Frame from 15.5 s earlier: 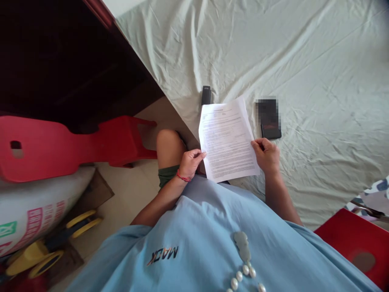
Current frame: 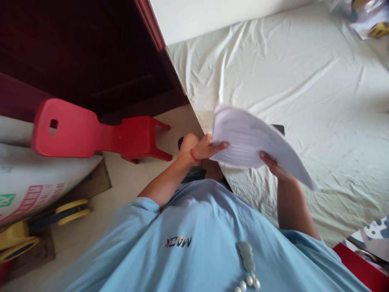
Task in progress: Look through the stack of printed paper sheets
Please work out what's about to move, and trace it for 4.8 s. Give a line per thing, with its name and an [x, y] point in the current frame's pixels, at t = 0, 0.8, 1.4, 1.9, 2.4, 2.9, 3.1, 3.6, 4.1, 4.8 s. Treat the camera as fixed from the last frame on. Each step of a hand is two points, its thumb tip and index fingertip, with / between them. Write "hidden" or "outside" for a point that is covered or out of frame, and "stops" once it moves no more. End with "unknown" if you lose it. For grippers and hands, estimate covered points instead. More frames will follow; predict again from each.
stack of printed paper sheets: [252, 141] [237, 151] [234, 160] [231, 162] [231, 164] [231, 162] [231, 162] [230, 159] [230, 161] [231, 162]
left hand: [229, 145]/[227, 145] [224, 139]/[227, 148] [223, 142]/[229, 151] [219, 140]/[223, 146] [219, 143]/[220, 147] [220, 145]/[218, 149] [220, 145]/[217, 150] [216, 143]/[215, 148] [216, 143]/[215, 149] [216, 145]/[215, 154]
right hand: [257, 154]/[259, 152] [266, 136]/[272, 123] [234, 121]/[237, 129] [229, 124]/[230, 131] [228, 127]/[227, 133] [228, 126]/[227, 130] [227, 126]/[227, 129] [229, 118]/[228, 120] [212, 107]/[212, 100] [227, 114]/[227, 102]

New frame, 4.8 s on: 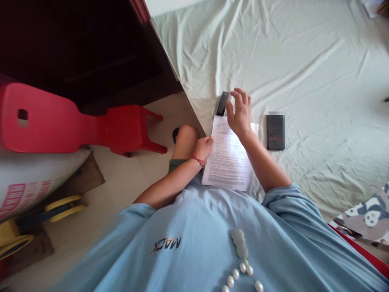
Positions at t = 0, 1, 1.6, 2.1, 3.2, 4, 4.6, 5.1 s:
stack of printed paper sheets: [230, 154] [240, 147] [230, 143] stops
right hand: [226, 102]/[225, 89] [258, 157]/[253, 157] [251, 149]/[252, 158] [255, 147]/[255, 157] stops

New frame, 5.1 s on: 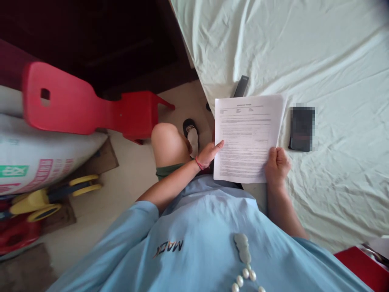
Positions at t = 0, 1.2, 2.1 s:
left hand: [224, 140]/[230, 147] [226, 138]/[217, 150] [224, 142]/[218, 150]
right hand: [273, 147]/[270, 156] [275, 149]/[270, 156] [275, 150]/[276, 150]

